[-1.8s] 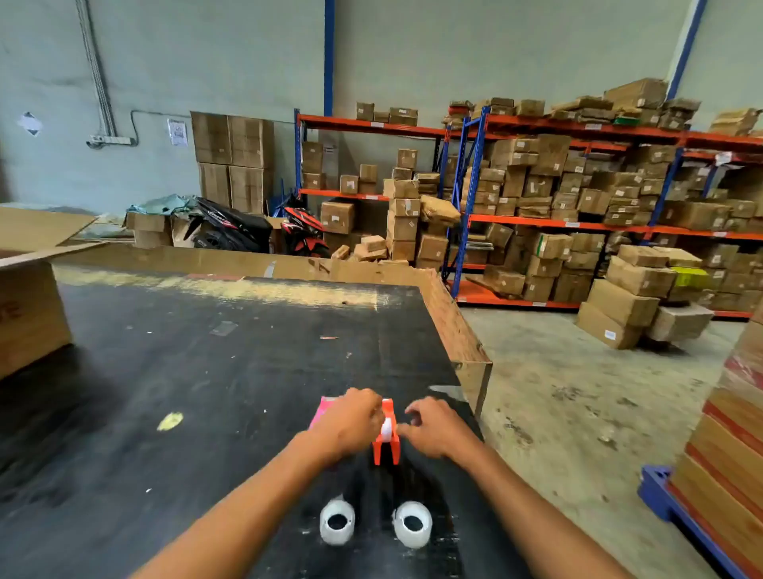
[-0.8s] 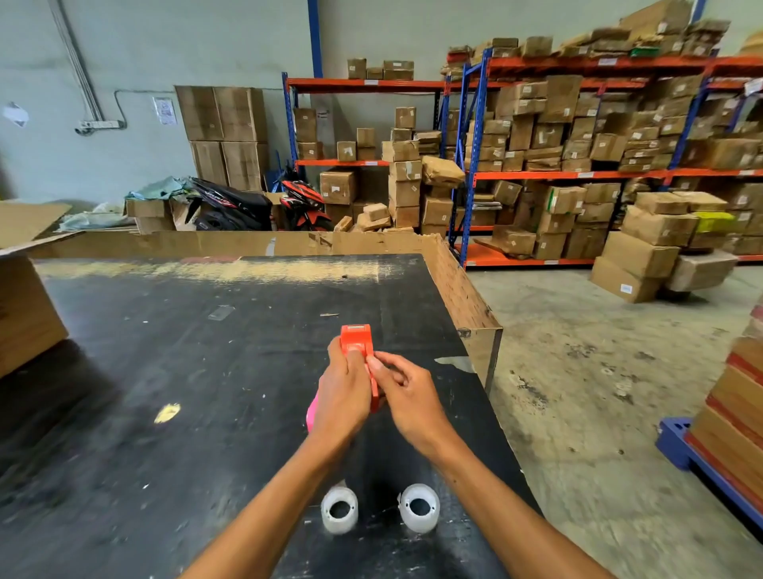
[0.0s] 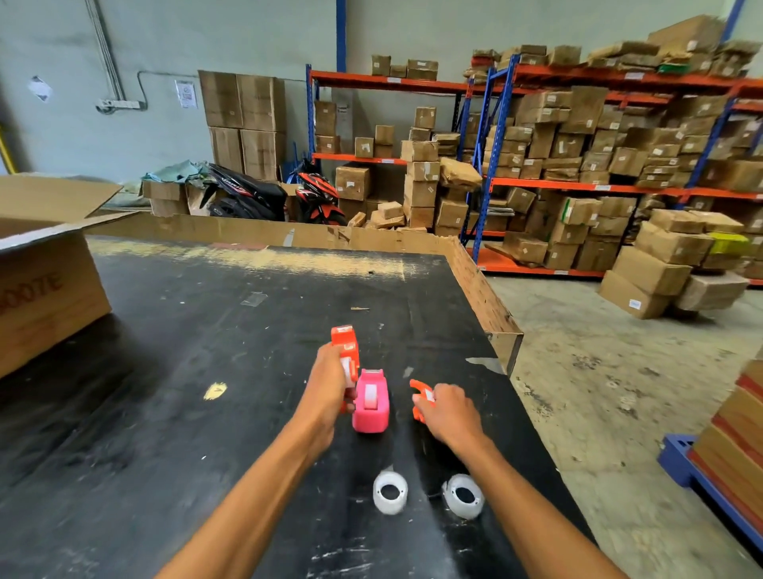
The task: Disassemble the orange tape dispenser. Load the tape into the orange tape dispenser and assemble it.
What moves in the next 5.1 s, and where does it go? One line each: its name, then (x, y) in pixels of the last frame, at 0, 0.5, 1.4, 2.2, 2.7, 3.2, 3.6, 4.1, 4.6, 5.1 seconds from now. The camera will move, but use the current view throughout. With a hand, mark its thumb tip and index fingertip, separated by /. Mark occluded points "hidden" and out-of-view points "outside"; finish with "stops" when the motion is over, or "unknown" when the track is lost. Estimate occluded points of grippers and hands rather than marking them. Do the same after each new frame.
orange tape dispenser body: (345, 355) (401, 398) (421, 436) (411, 401) (362, 377) (388, 394) (427, 400) (440, 399) (431, 385) (440, 378)
orange dispenser side cover: (421, 399) (421, 384) (421, 384) (421, 384) (423, 408) (427, 396) (454, 403) (462, 402) (450, 388) (456, 382)
empty white tape roll: (348, 370) (410, 410) (534, 554) stops
clear tape roll: (464, 495) (464, 495) (462, 493) (417, 413) (373, 391) (397, 405) (433, 411) (446, 412) (433, 397) (439, 392)
left hand: (342, 351)/(355, 356) (414, 382)/(421, 377) (429, 427)/(435, 435) (415, 392)/(430, 400) (367, 375)/(372, 373) (388, 381)/(399, 390) (427, 384)/(436, 390) (437, 382)/(439, 368) (417, 359)/(432, 358) (427, 351)/(442, 346)
right hand: (417, 393)/(429, 402) (419, 394)/(413, 404) (445, 510)/(453, 471) (418, 412)/(420, 404) (414, 391)/(435, 409) (424, 387)/(418, 398) (453, 395)/(443, 385) (458, 399)/(450, 382) (453, 377)/(438, 403) (455, 376)/(448, 355)

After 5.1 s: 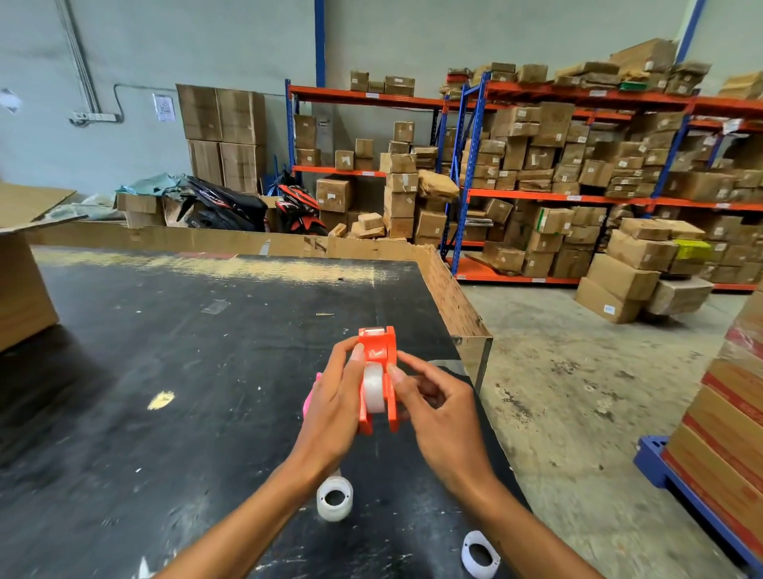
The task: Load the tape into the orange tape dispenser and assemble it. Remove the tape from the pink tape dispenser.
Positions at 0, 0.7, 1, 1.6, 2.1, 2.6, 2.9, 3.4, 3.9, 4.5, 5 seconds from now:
orange tape dispenser body: (374, 374) (373, 375) (374, 371) (371, 372) (349, 381) (340, 378) (367, 373) (395, 403) (383, 397) stops
orange dispenser side cover: (392, 377) (387, 381) (388, 376) (385, 378) (360, 390) (350, 388) (379, 376) (407, 408) (396, 394) stops
clear tape roll: (374, 388) (371, 391) (375, 383) (375, 394) (349, 400) (341, 403) (371, 384) (400, 405) (394, 398) stops
left hand: (363, 347)/(380, 341) (362, 349)/(385, 332) (366, 349)/(380, 322) (362, 353)/(376, 323) (344, 362)/(358, 322) (343, 367)/(357, 329) (362, 352)/(375, 345) (384, 387)/(382, 405) (355, 380)/(363, 373) (333, 422)/(322, 414) (334, 421)/(323, 403)
right hand: (390, 370)/(385, 350) (384, 366)/(372, 347) (386, 360)/(379, 334) (370, 380)/(374, 376) (357, 326)/(361, 331) (361, 341)/(370, 342) (395, 326)/(388, 346) (400, 388)/(399, 401) (398, 371)/(395, 379) (313, 398)/(327, 404) (325, 408)/(331, 403)

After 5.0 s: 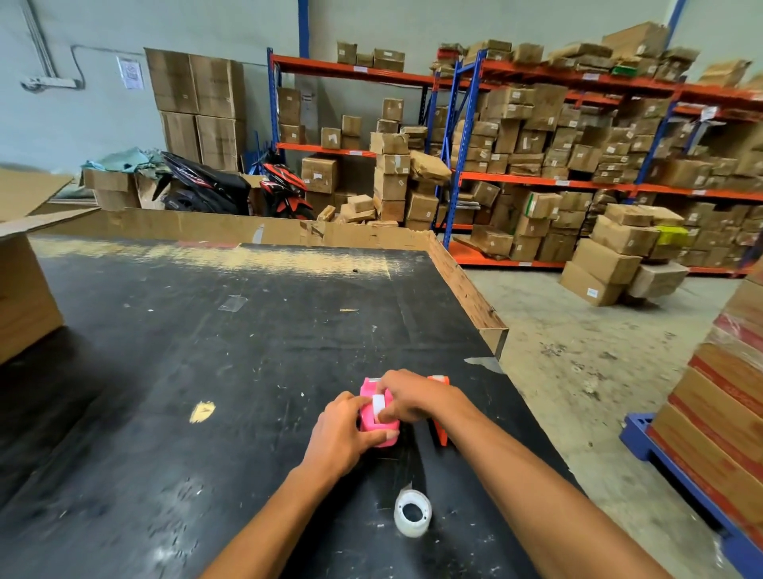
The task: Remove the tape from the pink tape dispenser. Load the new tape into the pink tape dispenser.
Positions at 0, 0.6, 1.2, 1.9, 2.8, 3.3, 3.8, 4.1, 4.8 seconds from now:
clear tape roll: (412, 512) (412, 512) (412, 512) (412, 512) (421, 458) (443, 439) (416, 428) (400, 398) (379, 404)
empty white tape roll: (379, 406) (424, 400) (468, 439) (492, 557) stops
small clear plastic spindle: hidden (420, 401) (463, 436) (440, 458) (405, 466) (442, 444) (414, 430) hidden hidden
left hand: (397, 430)/(379, 410) (404, 388)/(416, 391) (469, 428)/(479, 444) (442, 454)/(442, 450) (416, 465)/(415, 449) (458, 443)/(467, 436) (431, 425)/(433, 425) (386, 399)/(411, 397) (370, 415)/(377, 404)
right hand: (385, 417)/(387, 410) (418, 417)/(418, 404) (462, 447)/(465, 443) outside/(496, 569) (419, 478)/(425, 394) (444, 458)/(439, 429) (418, 446)/(421, 447) (397, 409)/(395, 378) (384, 404)/(384, 421)

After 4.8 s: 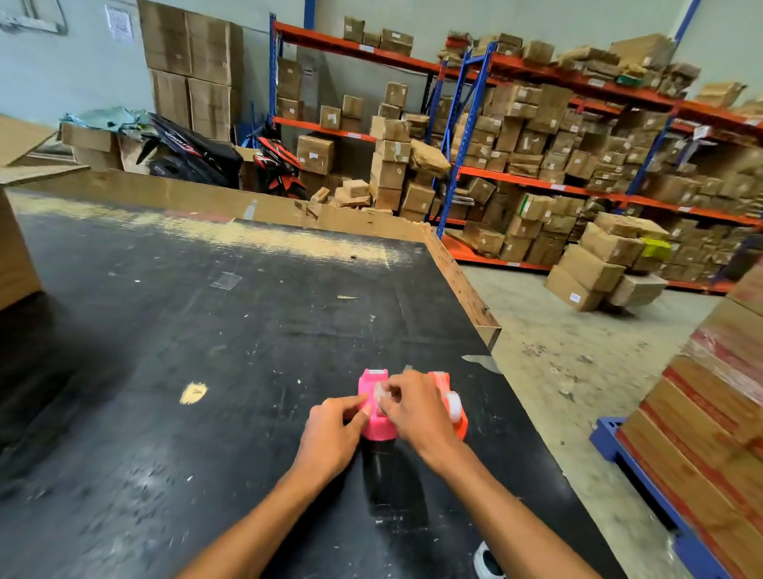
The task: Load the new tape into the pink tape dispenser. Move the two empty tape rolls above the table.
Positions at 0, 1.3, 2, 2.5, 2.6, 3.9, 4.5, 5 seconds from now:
empty white tape roll: (573, 576) (573, 576) (573, 576) (573, 576) (573, 576) (573, 576) (498, 562) (361, 435)
clear tape roll: (383, 398) (385, 403) (397, 406) (397, 406) (397, 406) (397, 406) (397, 406) hidden
empty white tape roll: (486, 562) (486, 562) (486, 562) (486, 562) (486, 562) (486, 562) (415, 524) (295, 424)
left hand: (372, 409)/(381, 398) (373, 408)/(374, 393) (376, 410)/(374, 394) (376, 410)/(373, 393) (376, 410)/(373, 393) (486, 483)/(481, 462) (436, 558)/(424, 540) (304, 440)/(302, 424)
right hand: (387, 398)/(387, 416) (371, 392)/(374, 387) (375, 370)/(382, 374) (381, 376)/(383, 378) (377, 373)/(378, 379) (528, 453)/(524, 458) (480, 565)/(474, 513) (350, 438)/(348, 410)

